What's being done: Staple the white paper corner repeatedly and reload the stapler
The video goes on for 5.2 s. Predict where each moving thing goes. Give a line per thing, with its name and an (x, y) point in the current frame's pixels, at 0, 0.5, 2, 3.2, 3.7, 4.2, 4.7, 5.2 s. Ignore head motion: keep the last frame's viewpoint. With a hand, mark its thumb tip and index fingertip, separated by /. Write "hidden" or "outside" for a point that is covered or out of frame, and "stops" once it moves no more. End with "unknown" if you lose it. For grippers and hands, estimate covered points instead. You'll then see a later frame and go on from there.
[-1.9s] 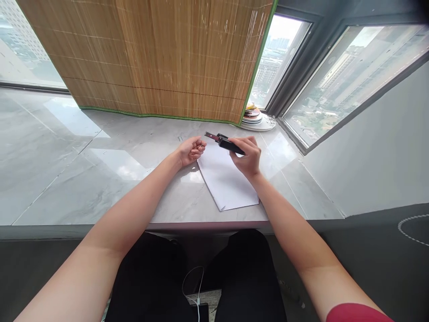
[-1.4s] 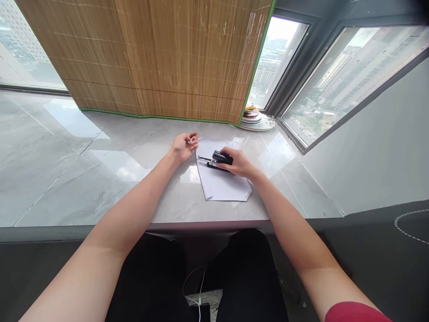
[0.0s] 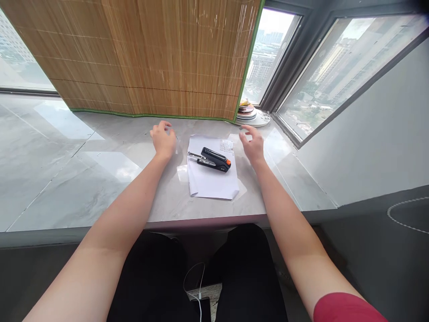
black stapler: (214, 160) (214, 160) (219, 149) (219, 149) (224, 147) (217, 158) (236, 136) (245, 144)
strip of staples: (168, 131) (178, 139) (200, 146) (202, 146) (207, 147) hidden hidden hidden
strip of staples: (243, 131) hidden hidden (249, 139) (249, 139) (249, 139) hidden hidden
left hand: (181, 126)/(177, 127) (181, 141)/(181, 139) (206, 150)/(206, 148) (204, 148)/(203, 147) (205, 147)/(205, 146) (211, 161)/(212, 146) (199, 144)/(200, 136) (194, 138)/(194, 141)

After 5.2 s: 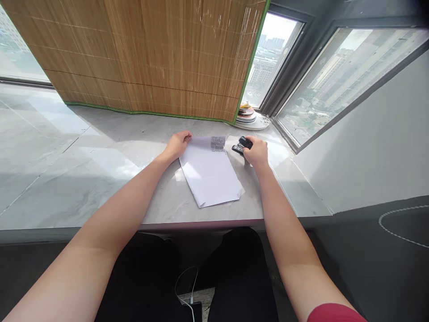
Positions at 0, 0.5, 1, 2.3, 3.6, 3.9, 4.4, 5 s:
black stapler: (243, 147) (234, 151) (232, 154) (237, 155) (240, 152) (239, 152) (225, 149) (203, 161)
left hand: (192, 139)/(192, 142) (192, 141)/(194, 140) (218, 174)/(227, 164) (218, 175)/(229, 165) (219, 174)/(227, 160) (211, 148)/(211, 148) (170, 114)/(167, 134) (171, 120)/(169, 135)
right hand: (244, 149)/(241, 142) (231, 153)/(226, 147) (227, 139)/(233, 154) (227, 145)/(227, 157) (241, 133)/(246, 148) (234, 147)/(242, 151) (224, 147)/(224, 145) (232, 145)/(233, 158)

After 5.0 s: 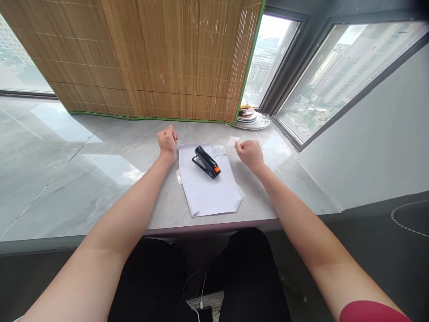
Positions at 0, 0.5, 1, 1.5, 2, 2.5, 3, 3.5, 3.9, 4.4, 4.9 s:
black stapler: (206, 163) (206, 162) (251, 166) (251, 166) (251, 166) (251, 166) (167, 169) (164, 170) (164, 170) (162, 167) (217, 155)
white paper sheets: (208, 180) (208, 180) (251, 184) (255, 182) (255, 182) (247, 180) (168, 186) (166, 188) (166, 188) (164, 188) (219, 172)
left hand: (174, 124)/(172, 139) (174, 125)/(170, 138) (174, 126)/(170, 139) (173, 126)/(169, 139) (173, 126)/(168, 139) (170, 126)/(167, 139) (104, 135)/(103, 151) (120, 141)/(114, 151) (120, 140)/(116, 151) (117, 142)/(114, 149) (116, 141)/(113, 149)
right hand: (235, 146)/(237, 159) (208, 162)/(207, 158) (248, 173)/(254, 172) (277, 163)/(277, 172) (273, 155)/(273, 165) (238, 147)/(242, 140) (169, 147)/(175, 139) (187, 139)/(187, 143) (226, 147)/(227, 151) (153, 169)/(164, 163) (215, 161)/(217, 156)

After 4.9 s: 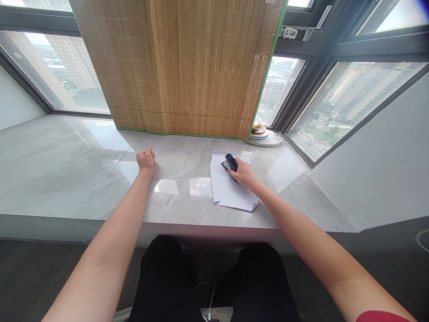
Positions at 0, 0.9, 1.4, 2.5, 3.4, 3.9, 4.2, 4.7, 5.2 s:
black stapler: (231, 166) (231, 165) (228, 169) (227, 168) (229, 163) (235, 159) (229, 174) stops
strip of staples: hidden hidden hidden hidden hidden (204, 158) (212, 154) (218, 163) (203, 158)
left hand: (152, 150)/(149, 156) (210, 165)/(215, 164) (207, 166)/(211, 165) (202, 154)/(206, 154) (207, 151)/(217, 160) (206, 153)/(209, 153) (215, 152)/(213, 152) (226, 165)/(219, 162) (193, 158)/(193, 153)
right hand: (229, 171)/(231, 168) (230, 166)/(233, 165) (234, 164)/(230, 159) (234, 163)/(232, 160) (230, 169)/(223, 170) (235, 163)/(236, 157) (230, 175)/(227, 169) (230, 172)/(222, 165) (258, 161)/(256, 156)

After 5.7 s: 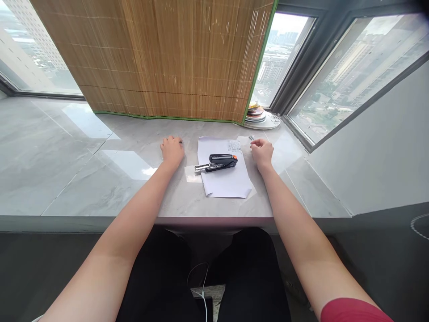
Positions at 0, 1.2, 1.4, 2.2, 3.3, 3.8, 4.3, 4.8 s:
black stapler: (221, 163) (225, 153) stops
strip of staples: (181, 141) (193, 144) (199, 135) (201, 137) (209, 153) stops
left hand: (179, 145)/(183, 143) (193, 144)/(193, 143) (199, 137)/(197, 137) (203, 139)/(203, 140) (211, 155)/(211, 153) (212, 155)/(211, 153) (211, 155)/(211, 153) (206, 157)/(205, 155)
right hand: (251, 144)/(249, 144) (222, 157)/(224, 149) stops

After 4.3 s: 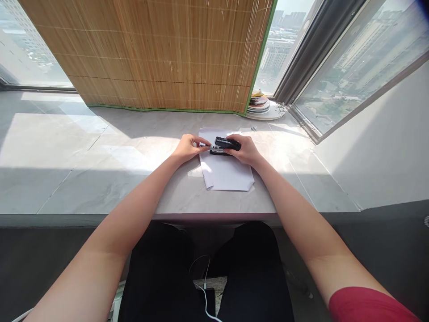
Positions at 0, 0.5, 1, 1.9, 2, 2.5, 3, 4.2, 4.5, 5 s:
black stapler: (226, 147) (227, 146) (224, 149) (248, 136) (247, 137) (234, 139) (234, 144) (231, 146) stops
white paper sheets: (225, 162) (225, 162) (225, 162) (217, 167) (218, 166) (213, 173) (200, 171) (203, 173) stops
left hand: (211, 148)/(211, 146) (205, 150)/(205, 148) (214, 152)/(211, 143) (199, 149)/(204, 135) (198, 147)/(203, 134) (193, 140)/(196, 141) (185, 139)/(189, 137) (214, 163)/(224, 156) stops
right hand: (222, 151)/(225, 142) (224, 150)/(226, 141) (221, 151)/(220, 143) (248, 134)/(249, 133) (247, 135)/(248, 133) (234, 141)/(234, 135) (234, 145)/(231, 139) (230, 145)/(222, 138) (228, 145)/(219, 139) (228, 147)/(219, 141)

